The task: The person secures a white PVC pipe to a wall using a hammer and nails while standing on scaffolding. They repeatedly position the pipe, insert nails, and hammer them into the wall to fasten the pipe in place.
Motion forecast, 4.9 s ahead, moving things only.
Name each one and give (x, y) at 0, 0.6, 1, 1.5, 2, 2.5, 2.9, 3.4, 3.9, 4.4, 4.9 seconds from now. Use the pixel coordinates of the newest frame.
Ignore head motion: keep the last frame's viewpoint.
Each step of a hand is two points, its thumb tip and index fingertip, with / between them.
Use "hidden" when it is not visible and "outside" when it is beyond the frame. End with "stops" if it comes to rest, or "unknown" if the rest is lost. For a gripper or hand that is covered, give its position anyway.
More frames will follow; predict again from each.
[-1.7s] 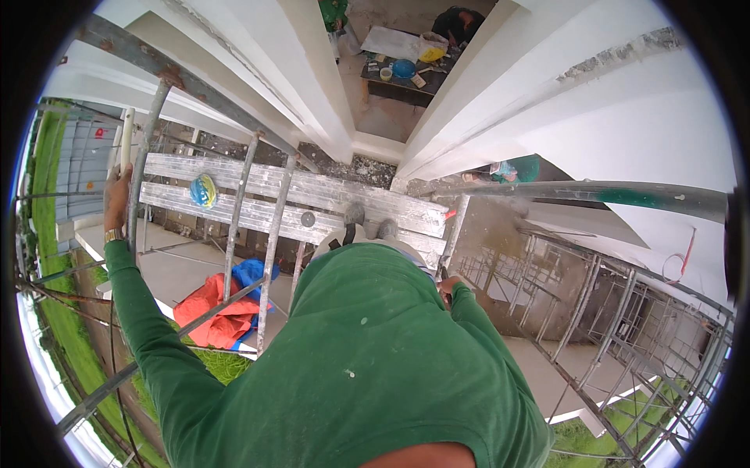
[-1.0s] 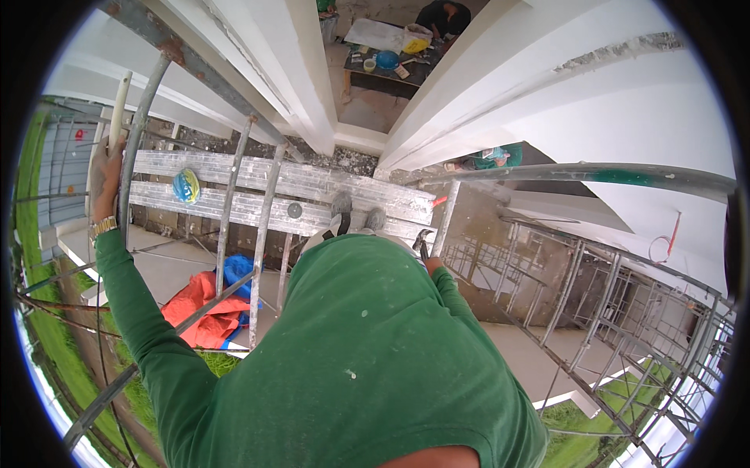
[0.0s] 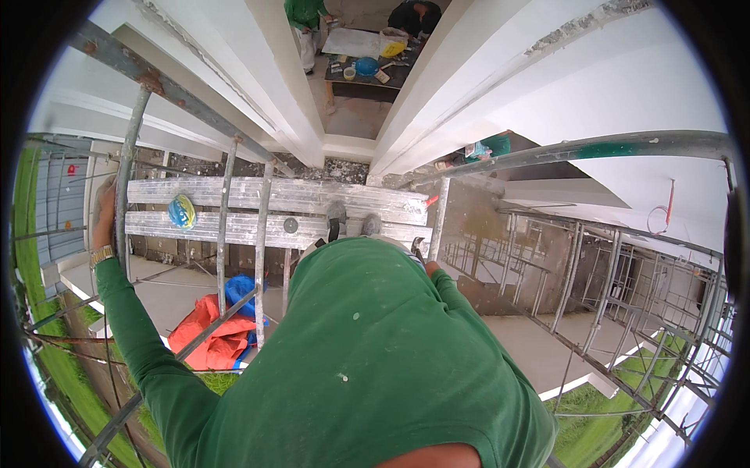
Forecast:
white PVC pipe with a nail through its end: (120, 175) (134, 168) (116, 184) (121, 182) (116, 182) (115, 141) (152, 63) (135, 46) (124, 53) (124, 59) (136, 46)
claw hammer with black handle: (418, 254) (422, 258) (418, 248) (418, 255) (422, 260) (410, 230) (387, 219) (382, 208) (357, 197) (364, 217) (361, 209)
left hand: (116, 180)/(123, 179) (115, 186)/(124, 189) (115, 175)/(120, 178) (117, 189)/(117, 183) (121, 185)/(125, 183) (121, 110)/(124, 119) (145, 82)/(147, 84) (138, 40)/(139, 54) (122, 51)/(134, 59) (124, 55)/(131, 53) (134, 41)/(144, 43)
right hand: (409, 268)/(420, 269) (415, 273)/(426, 275) (416, 272)/(426, 275) (416, 277)/(425, 281) (417, 272)/(424, 280) (399, 233)/(402, 237) (382, 233)/(386, 234) (377, 221)/(381, 226) (348, 218)/(357, 222) (356, 231)/(357, 237) (353, 229)/(360, 229)

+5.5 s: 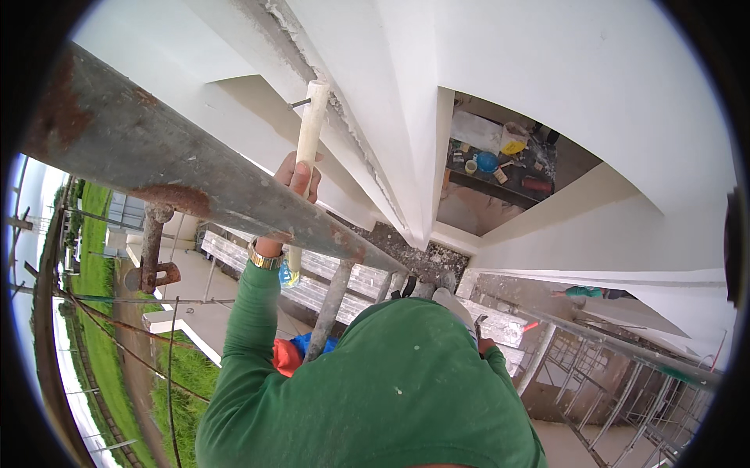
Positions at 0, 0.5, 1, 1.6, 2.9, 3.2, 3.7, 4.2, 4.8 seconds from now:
white PVC pipe with a nail through its end: (305, 161) (322, 172) (298, 159) (286, 153) (309, 144) (313, 141) (314, 132) (303, 130) (249, 83)
left hand: (300, 156)/(321, 157) (320, 165)/(336, 170) (305, 156)/(295, 151) (297, 135)/(278, 123) (288, 136)/(320, 127) (295, 133)/(323, 128) (296, 121)/(326, 114) (291, 123)/(309, 112) (269, 90)/(226, 83)

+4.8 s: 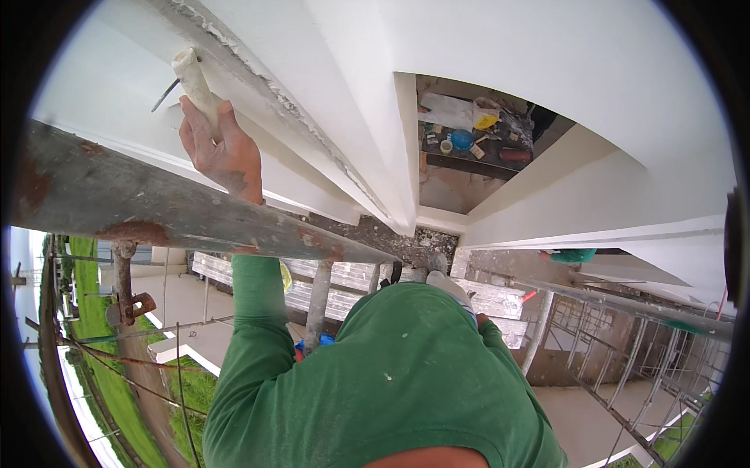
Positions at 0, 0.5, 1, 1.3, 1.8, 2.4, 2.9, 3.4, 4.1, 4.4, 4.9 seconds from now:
white PVC pipe with a nail through its end: (204, 103) (248, 138) (274, 127) (271, 126) (274, 118) (274, 113) (267, 114) (262, 120) (277, 235) (247, 244) (227, 252)
claw hammer with black handle: hidden hidden hidden hidden (487, 261) (384, 174) (343, 156) (352, 189) (465, 267) (491, 347) (490, 375)
left hand: (224, 106)/(182, 106) (260, 148)/(234, 127) (268, 137)/(278, 126) (266, 135)/(277, 125) (260, 130)/(276, 119) (266, 123)/(281, 134) (262, 126)/(273, 129) (255, 126)/(266, 125) (273, 206)/(282, 204) (247, 220)/(253, 217) (192, 206)/(212, 203)
right hand: (465, 324)/(470, 325) (466, 324)/(471, 324) (466, 319)/(471, 318) (467, 319)/(472, 318) (477, 280)/(485, 282) (357, 186)/(366, 173) (342, 179)/(361, 181) (357, 197)/(373, 195) (469, 284)/(473, 281) (475, 356)/(476, 361) (476, 373)/(477, 381)

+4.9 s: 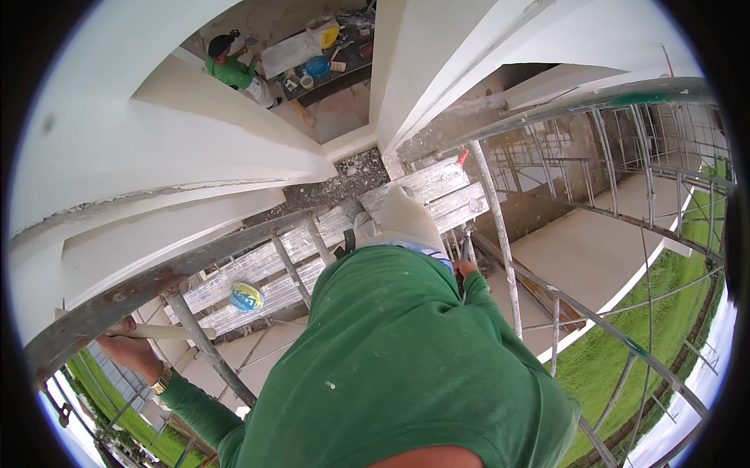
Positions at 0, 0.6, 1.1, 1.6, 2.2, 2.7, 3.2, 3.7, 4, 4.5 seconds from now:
white PVC pipe with a nail through its end: (135, 330) (160, 404) (365, 335) (344, 347) (347, 304) (313, 286) (308, 254) (304, 263) stops
claw hammer with black handle: (465, 255) (490, 230) (504, 220) (483, 201) (476, 204) (483, 223) (487, 221) (483, 194) (478, 178) (473, 191)
left hand: (92, 322)/(101, 308) (128, 377)/(120, 372) (381, 314)/(361, 305) (334, 319)/(320, 321) (337, 282)/(336, 283) (315, 267)/(303, 269) (320, 248)/(310, 257) (314, 261)/(305, 263) stops
right hand: (451, 262)/(456, 269) (492, 251)/(497, 254) (502, 241)/(510, 241) (487, 222)/(493, 224) (487, 231)/(491, 229) (491, 244)/(497, 245) (493, 240)/(501, 241) (493, 208)/(498, 202) (490, 189)/(491, 180) (483, 201)/(485, 193)

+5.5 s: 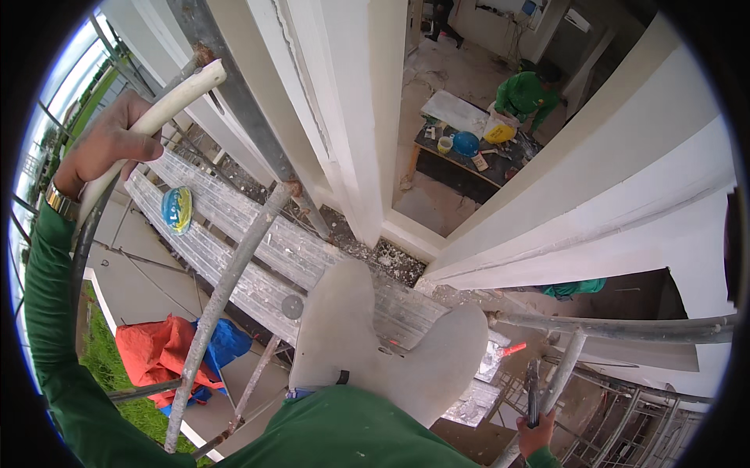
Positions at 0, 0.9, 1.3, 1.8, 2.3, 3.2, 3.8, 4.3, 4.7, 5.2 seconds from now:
white PVC pipe with a nail through its end: (138, 132) (147, 133) (138, 141) (131, 149) (181, 284) (303, 320) (260, 281) (235, 276) (216, 253) (227, 285)
claw hammer with black handle: (533, 395) (538, 399) (534, 405) (541, 402) (541, 406) (537, 403) (477, 313) hidden hidden hidden
left hand: (154, 153)/(141, 160) (160, 151)/(152, 158) (136, 176)/(123, 173) (155, 176)/(144, 169) (233, 293)/(217, 277) (326, 305)/(324, 306) (271, 257)/(280, 266) (239, 279)/(244, 267) (216, 242)/(223, 241) (229, 267)/(241, 265)
right hand: (522, 420)/(532, 419) (523, 416)/(537, 412) (525, 417)/(537, 410) (534, 420)/(542, 414) (529, 419)/(539, 415) (530, 424)/(539, 420) (448, 328)/(453, 337) (399, 270)/(401, 278) (393, 261)/(395, 268) (394, 287)/(395, 292)

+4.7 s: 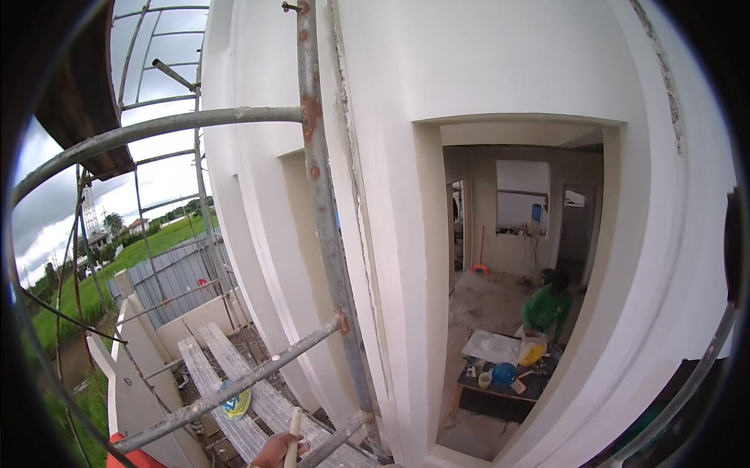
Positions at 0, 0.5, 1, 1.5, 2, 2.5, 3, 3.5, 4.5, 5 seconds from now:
white PVC pipe with a nail through its end: (292, 445) (302, 467) (293, 347) (347, 238) (359, 236) (357, 232) (354, 222) (357, 224) (358, 216) (362, 252)
claw hammer with black handle: hidden hidden (450, 455) (408, 295) (397, 247) (384, 248) (391, 245) (382, 240) (382, 236) (402, 267)
left hand: (296, 437)/(300, 439) (309, 455)/(317, 458) (295, 344)/(299, 342) (338, 260)/(340, 254) (351, 263)/(349, 265) (347, 263)/(347, 263) (347, 262)/(345, 249) (344, 262)/(344, 252) (348, 257)/(348, 248) (354, 280)/(352, 282)
right hand: outside outside (442, 459)/(443, 462) (411, 314)/(408, 330) (385, 266)/(395, 276) (379, 268)/(391, 277) (385, 263)/(391, 275) (375, 258)/(390, 269) (379, 248)/(393, 262) (390, 290)/(397, 293)

